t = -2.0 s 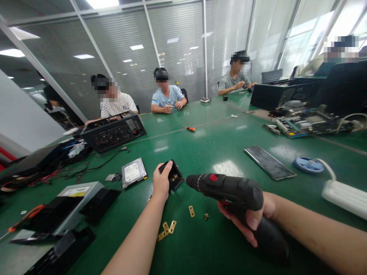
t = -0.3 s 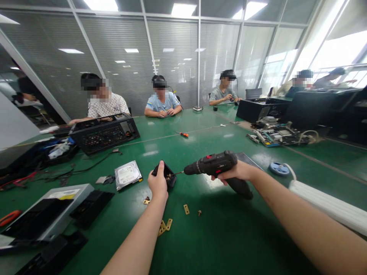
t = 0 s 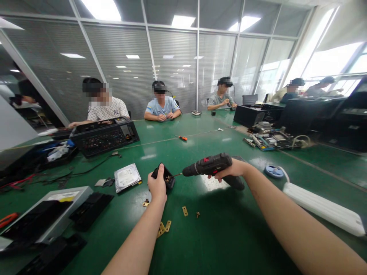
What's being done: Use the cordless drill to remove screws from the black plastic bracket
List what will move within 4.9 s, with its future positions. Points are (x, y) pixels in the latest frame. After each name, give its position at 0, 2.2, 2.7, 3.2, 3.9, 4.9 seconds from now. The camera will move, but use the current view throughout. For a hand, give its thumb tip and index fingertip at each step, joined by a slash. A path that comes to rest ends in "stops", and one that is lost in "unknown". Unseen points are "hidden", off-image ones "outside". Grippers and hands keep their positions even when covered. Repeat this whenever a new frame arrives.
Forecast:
black and red cordless drill: (212, 165) (206, 161) (207, 159) stops
left hand: (162, 165)/(160, 171) (154, 172)/(155, 178) (151, 176)/(150, 175) (154, 178)/(153, 176) (156, 176)/(155, 174) (156, 176)/(156, 176)
right hand: (216, 180)/(208, 174) (208, 168)/(215, 163) stops

